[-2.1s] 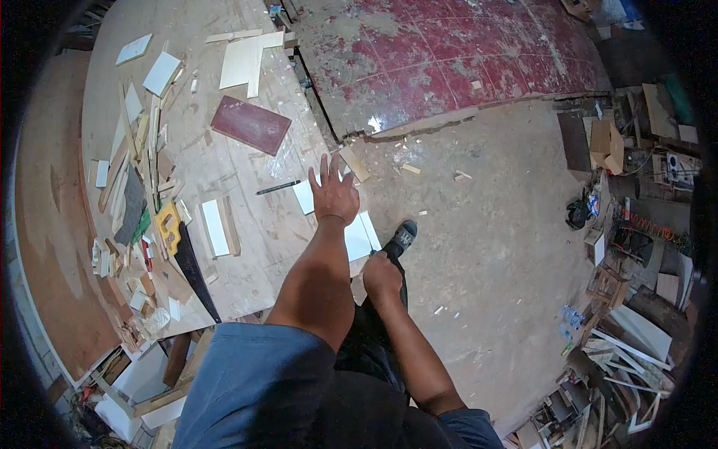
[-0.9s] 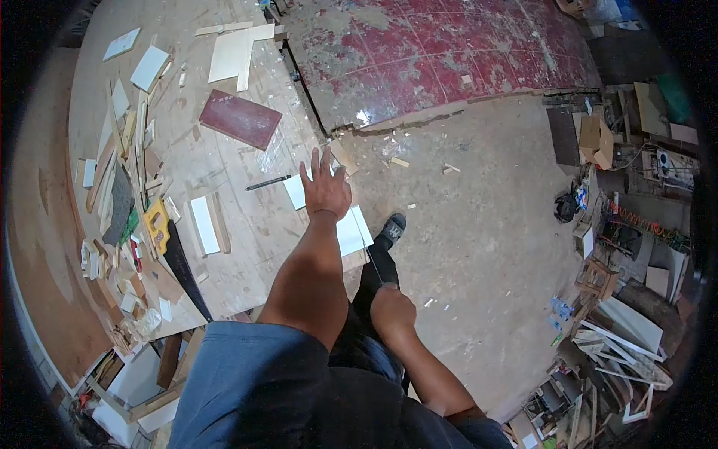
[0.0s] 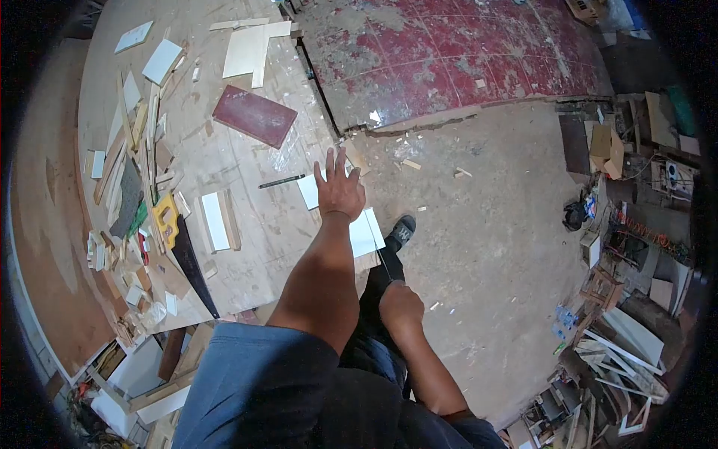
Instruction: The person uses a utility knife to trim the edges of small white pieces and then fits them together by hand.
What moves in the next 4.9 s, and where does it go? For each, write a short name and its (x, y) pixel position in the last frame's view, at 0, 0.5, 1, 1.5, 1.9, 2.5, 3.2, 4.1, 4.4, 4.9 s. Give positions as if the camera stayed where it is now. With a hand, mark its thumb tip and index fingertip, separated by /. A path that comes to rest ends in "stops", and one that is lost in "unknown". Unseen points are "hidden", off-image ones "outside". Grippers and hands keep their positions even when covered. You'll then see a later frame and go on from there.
thin hand saw with black handle: (383, 260) (381, 257) (378, 250) (376, 247) (375, 242) (384, 262) (375, 246) (376, 248) (384, 262) (379, 256)
right hand: (391, 289)/(395, 290) (385, 276)/(390, 278) (389, 266)/(392, 268) (382, 260)/(385, 263) (379, 263)/(380, 265) (391, 285)/(392, 286) (377, 263)/(379, 265) (380, 265)/(381, 268) (391, 287)/(392, 290) (383, 278)/(382, 280)

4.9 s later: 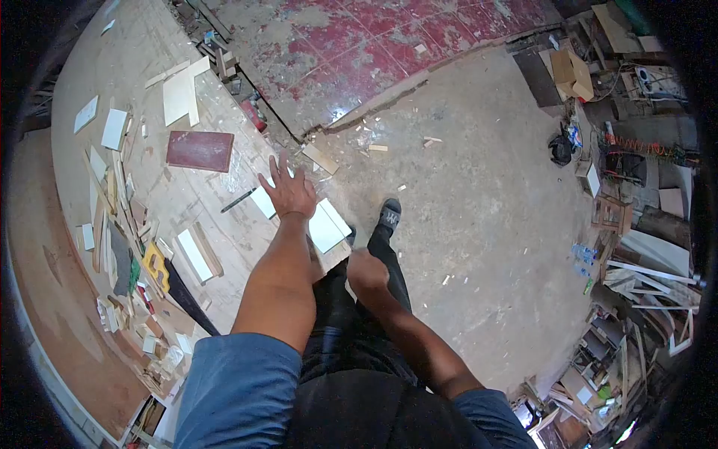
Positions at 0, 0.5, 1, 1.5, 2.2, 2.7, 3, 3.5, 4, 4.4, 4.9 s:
thin hand saw with black handle: (348, 244) (346, 237) (349, 243) (345, 237) (342, 236) (341, 241) (339, 232) (336, 230) (334, 225) (348, 244) (458, 321)
left hand: (306, 182)/(301, 172) (340, 203)/(332, 196) (338, 201)/(329, 202) stops
right hand: (357, 264)/(358, 266) (356, 253)/(359, 253) (354, 265)/(360, 265) (349, 256)/(354, 259) (349, 258)/(351, 261) (355, 266)/(358, 267) (347, 250)/(349, 253) (336, 252)/(340, 253) (342, 243)/(343, 243) (365, 259)/(368, 255) (460, 332)/(464, 334)

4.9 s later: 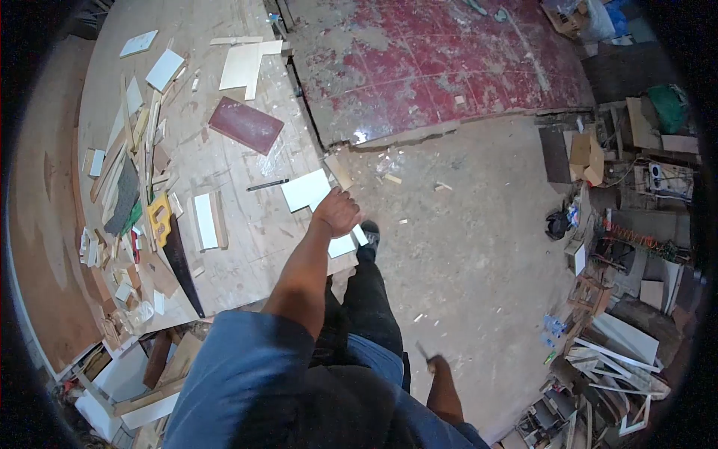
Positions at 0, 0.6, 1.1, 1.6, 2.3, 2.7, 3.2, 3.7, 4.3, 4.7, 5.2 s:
thin hand saw with black handle: (425, 355) (454, 227) (279, 236) (179, 316) (239, 239) (233, 217) stops
narrow white strip: (359, 235) (353, 206) (251, 291) (201, 312) (194, 313) (157, 289) (126, 240) (126, 277) (187, 314) (201, 320) (201, 341)
red utility knife: (136, 244) (136, 244) (136, 244) (136, 244) (136, 244) (136, 244) (136, 244) (134, 261) (205, 277) (253, 303) (236, 332)
left hand: (358, 215)/(348, 215) (345, 214)/(367, 217) (258, 313)/(266, 292) (202, 333)/(212, 317) (195, 322)/(200, 314) (168, 291)/(170, 289) (138, 255)/(126, 250) (139, 277)/(128, 278) (220, 324)/(200, 313) (217, 320)/(229, 310) (205, 336)/(228, 323)
right hand: (425, 365)/(428, 368) (461, 244)/(464, 243) (342, 276)/(337, 265) (231, 332)/(223, 322) (258, 264)/(263, 257) (254, 256)/(253, 230) (334, 285)/(340, 265) (277, 290)/(277, 268) (212, 294)/(208, 275) (262, 321)/(262, 308) (269, 371)/(274, 357)

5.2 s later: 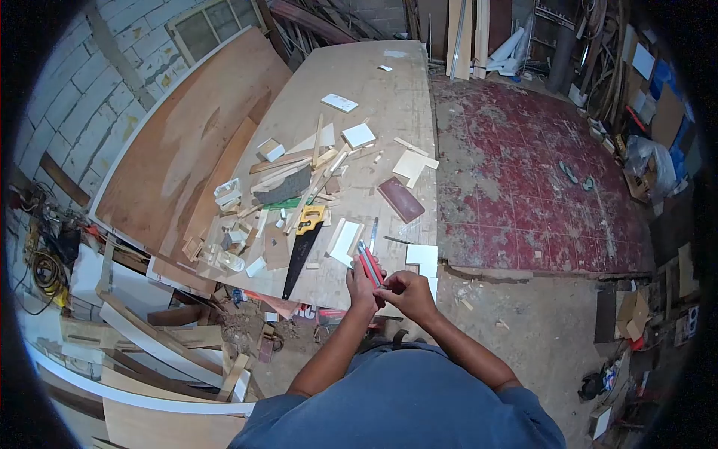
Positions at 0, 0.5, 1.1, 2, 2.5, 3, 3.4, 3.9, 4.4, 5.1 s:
narrow white strip: (344, 259) (356, 260) (375, 268) (387, 270) (382, 276) (401, 278) (408, 281) (415, 297) (426, 291) (420, 297)
red utility knife: (370, 268) (381, 277) (400, 292) (407, 287) (457, 284) (453, 296) (444, 284) (446, 279) (452, 272) (453, 271)
left hand: (354, 256)/(372, 260) (366, 259)/(382, 265) (387, 271)/(400, 276) (400, 273)/(405, 279) (377, 274)/(393, 271) (395, 280)/(402, 266) (405, 287)/(406, 271) (411, 297)/(411, 297) (420, 301)/(428, 288) (426, 302)/(423, 282)
right hand: (380, 292)/(389, 287) (387, 307)/(387, 296) (407, 308)/(405, 295) (409, 290)/(412, 280) (459, 282)/(458, 275) (447, 302)/(450, 287) (432, 300)/(441, 279) (437, 285)/(444, 270) (443, 279)/(447, 261) (440, 278)/(449, 262)

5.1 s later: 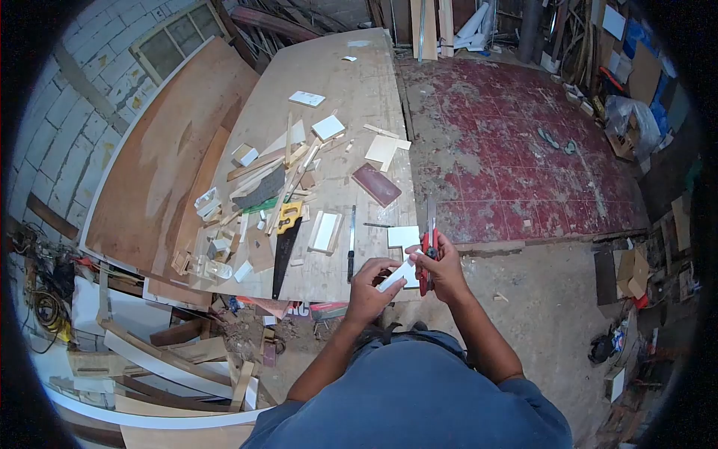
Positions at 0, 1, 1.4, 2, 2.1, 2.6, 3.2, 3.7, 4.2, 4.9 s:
narrow white strip: (395, 277) (378, 266) (382, 274) stops
red utility knife: (429, 247) (408, 265) (404, 273) (401, 272) (401, 270) (418, 255) (416, 254) (404, 263) (413, 254) (415, 250)
left hand: (402, 281)/(396, 261) (364, 260)/(372, 252) (375, 270)/(377, 253) (375, 274)/(380, 256) (374, 273)/(381, 256) (373, 267)/(383, 257) stops
right hand: (412, 254)/(422, 237) (410, 269)/(405, 262) (410, 283)/(408, 266) (412, 279)/(409, 265) (412, 279)/(409, 265) (425, 266)/(425, 252) (425, 263)/(425, 250) (417, 273)/(413, 259) (423, 264)/(423, 250) (426, 260)/(424, 247)

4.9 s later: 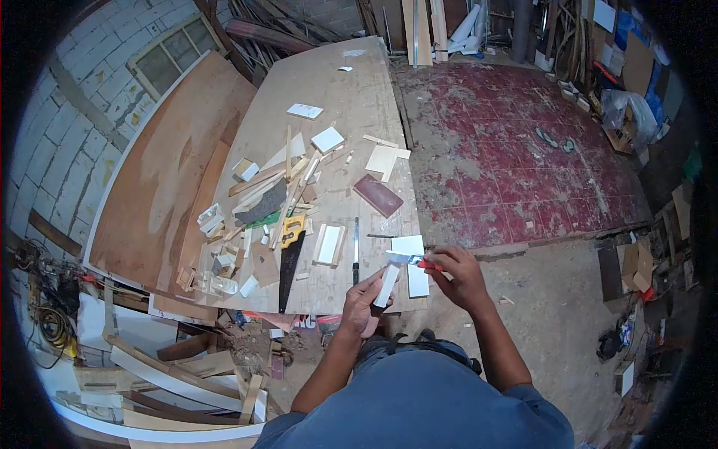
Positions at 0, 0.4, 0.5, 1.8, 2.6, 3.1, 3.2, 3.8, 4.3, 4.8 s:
narrow white strip: (387, 284) (389, 288) (389, 286) (371, 274) (379, 286) (380, 285) (380, 283) (367, 282) (396, 294) (414, 287)
red utility knife: (420, 263) (416, 266) (419, 264) (471, 240) (401, 284) (405, 281) (409, 278) (418, 269) (429, 269) (440, 255)
left hand: (379, 280)/(387, 268) (386, 283)/(387, 269) (387, 284)/(387, 269) (370, 283)/(367, 268) (388, 298)/(375, 284) (388, 295)/(375, 285) (388, 295)/(375, 285) (375, 287)/(362, 277) (398, 301)/(389, 287) (404, 309)/(406, 295)
right hand: (430, 272)/(428, 259) (429, 277)/(427, 262) (432, 274)/(429, 259) (472, 247)/(477, 237) (407, 294)/(408, 277) (415, 289)/(414, 274) (416, 286)/(416, 272) (421, 279)/(424, 265) (407, 280)/(409, 267) (415, 264)/(419, 254)

